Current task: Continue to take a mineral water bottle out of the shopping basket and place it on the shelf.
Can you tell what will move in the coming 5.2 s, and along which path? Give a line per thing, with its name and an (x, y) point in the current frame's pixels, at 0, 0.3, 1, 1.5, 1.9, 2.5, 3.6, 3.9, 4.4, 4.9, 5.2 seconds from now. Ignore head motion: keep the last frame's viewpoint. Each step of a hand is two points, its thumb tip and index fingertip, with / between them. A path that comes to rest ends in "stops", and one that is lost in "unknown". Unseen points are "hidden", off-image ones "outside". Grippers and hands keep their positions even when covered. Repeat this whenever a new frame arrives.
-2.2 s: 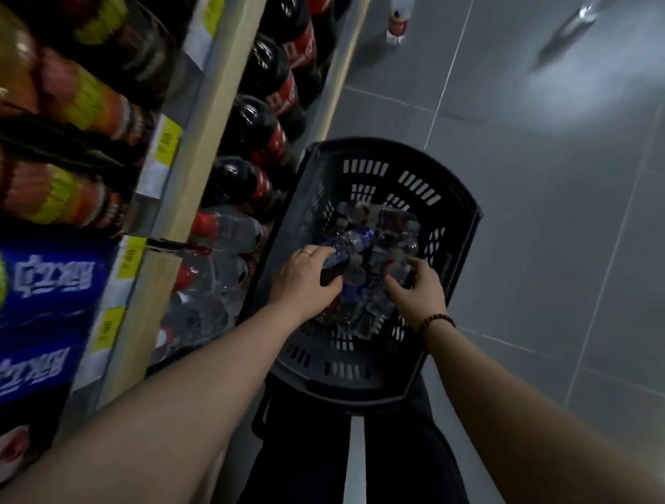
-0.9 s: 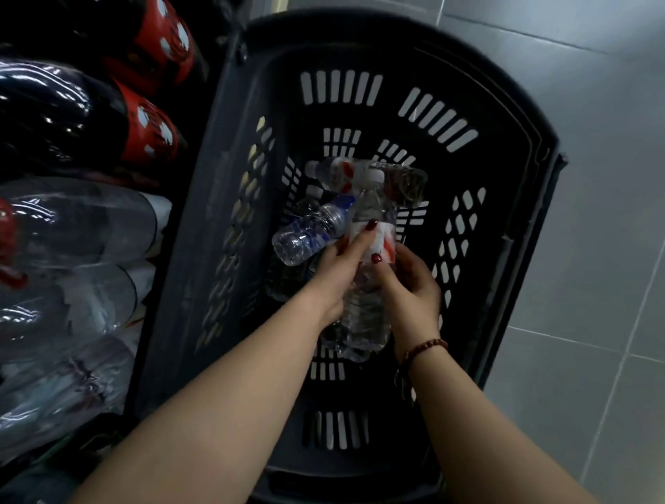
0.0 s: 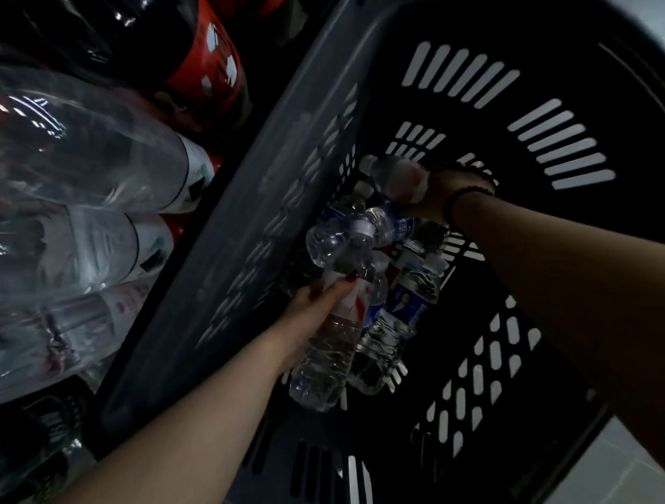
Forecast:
clear water bottle with red and white label: (336, 317) (337, 322) hidden hidden hidden hidden hidden hidden hidden hidden outside
clear water bottle with red and white label: (416, 185) (432, 204) hidden hidden hidden hidden hidden hidden hidden hidden hidden
right hand: (388, 210)/(425, 178) (403, 204)/(424, 187) unknown

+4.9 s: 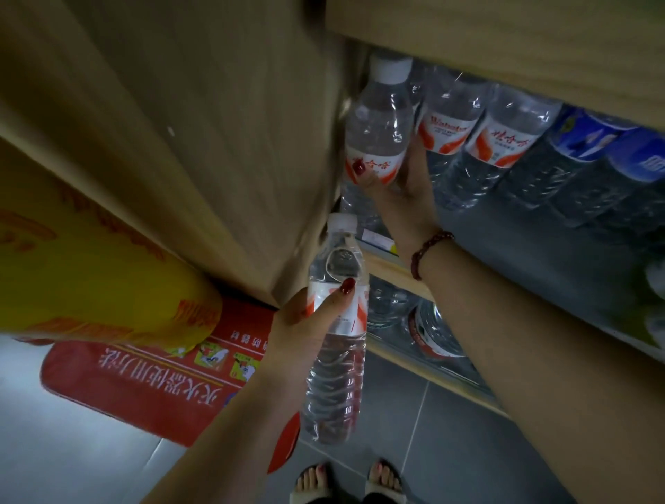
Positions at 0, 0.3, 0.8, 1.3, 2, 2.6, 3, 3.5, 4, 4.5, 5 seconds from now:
clear water bottle with red and white label: (336, 329) (325, 329) (344, 312) (393, 285) (489, 173) (425, 161) (422, 165) (425, 177) (425, 177) hidden hidden
left hand: (358, 296)/(350, 290) (372, 287)/(333, 279) (376, 275)/(358, 279) (430, 253)/(410, 270) (369, 245)/(372, 234) (372, 249)/(373, 239) (377, 251)/(376, 238) (462, 310)/(455, 241) unknown
right hand: (351, 172)/(390, 125) (351, 199)/(383, 177) (381, 213)/(394, 203) (370, 343)/(382, 308) (444, 213)/(466, 185) (388, 210)/(420, 181) (389, 217)/(417, 186) (598, 342)/(658, 270) unknown

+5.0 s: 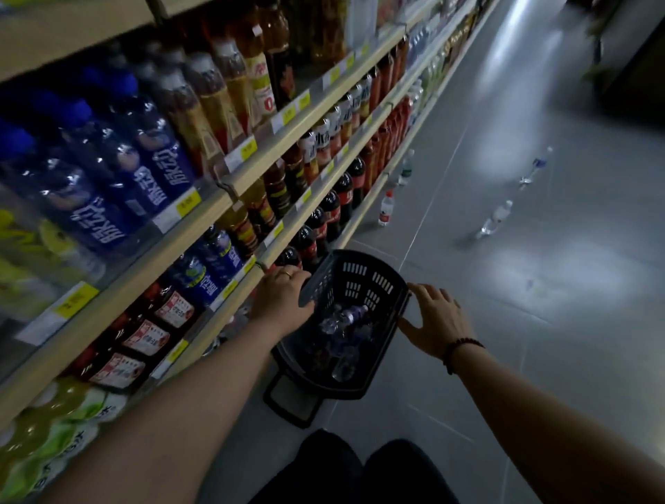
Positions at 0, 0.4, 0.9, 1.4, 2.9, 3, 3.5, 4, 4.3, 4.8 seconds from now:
clear water bottle with blue label: (344, 319) (344, 319) (344, 319) (344, 318) (329, 331) (327, 337) (313, 350) (316, 351) (315, 345) (294, 310)
clear water bottle with blue label: hidden hidden (339, 339) (339, 339) (339, 339) (339, 339) (336, 344) (335, 347) (335, 340) (337, 291)
left hand: (314, 299)/(307, 273) (325, 271)/(319, 254) (331, 309)/(330, 297) (329, 326)/(326, 316) (334, 305)/(338, 320) (330, 310)/(334, 326) (319, 320)/(320, 336) (319, 323)/(323, 337) (320, 314)/(323, 332) (300, 276)/(303, 290)
right hand: (394, 315)/(409, 280) (383, 283)/(392, 261) (353, 300)/(365, 293) (347, 309)/(360, 313) (330, 323)/(339, 305) (331, 324)/(335, 311) (332, 334)/(344, 331) (328, 347)/(342, 332) (325, 339)/(339, 324) (336, 286)/(348, 272)

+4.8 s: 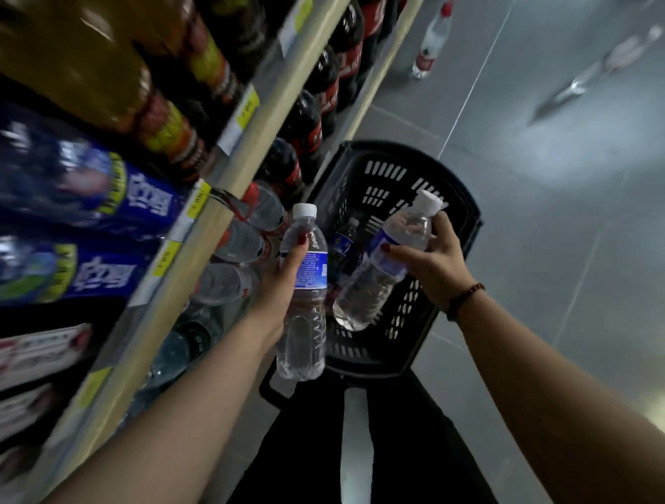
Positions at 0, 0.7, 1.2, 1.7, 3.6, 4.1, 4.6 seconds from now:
clear water bottle with blue label: (302, 293) outside outside hidden hidden outside outside
clear water bottle with blue label: (386, 262) outside hidden hidden outside outside outside
right hand: (385, 254)/(405, 217) outside/(398, 480) unknown

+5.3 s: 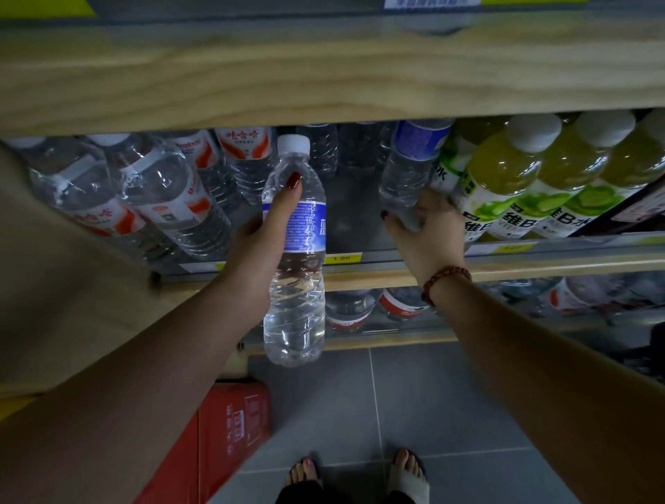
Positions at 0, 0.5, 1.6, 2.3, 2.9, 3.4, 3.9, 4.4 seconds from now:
clear water bottle with blue label: (294, 251) (326, 199) (346, 173) (357, 148) (368, 162) (368, 162) hidden hidden
left hand: (290, 175)/(296, 186) (339, 115)/(324, 140) (360, 241)/(345, 201) (368, 202)/(348, 168) (374, 229)/(349, 191) outside unknown
right hand: (387, 210)/(409, 194) (408, 253)/(418, 252) (407, 252)/(420, 251) (410, 249)/(421, 251) (450, 279)/(455, 242) unknown

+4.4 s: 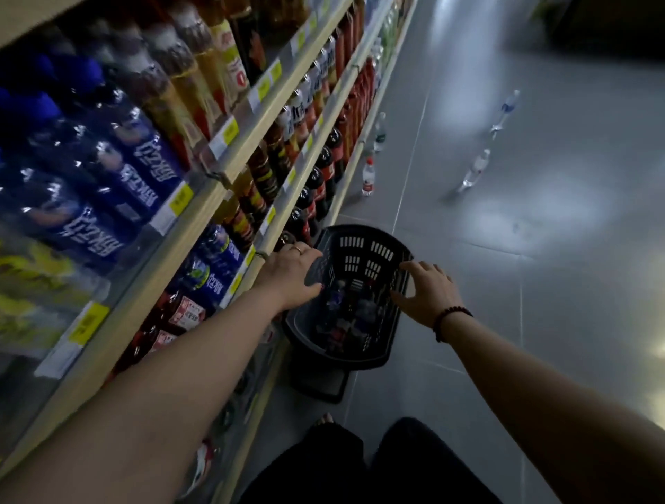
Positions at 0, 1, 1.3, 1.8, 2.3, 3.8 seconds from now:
clear water bottle with blue label: (363, 320) (363, 320) (363, 320) (364, 322) (361, 322) (329, 324)
left hand: (324, 280)/(320, 248) (337, 291)/(336, 277) (344, 311)/(344, 299) (344, 310)/(344, 300) (340, 310)/(338, 305) (321, 306)/(334, 316)
right hand: (389, 290)/(400, 263) (361, 291)/(371, 284) (351, 315)/(365, 317) (352, 314)/(373, 328) (355, 317)/(372, 320) (325, 293)/(338, 296)

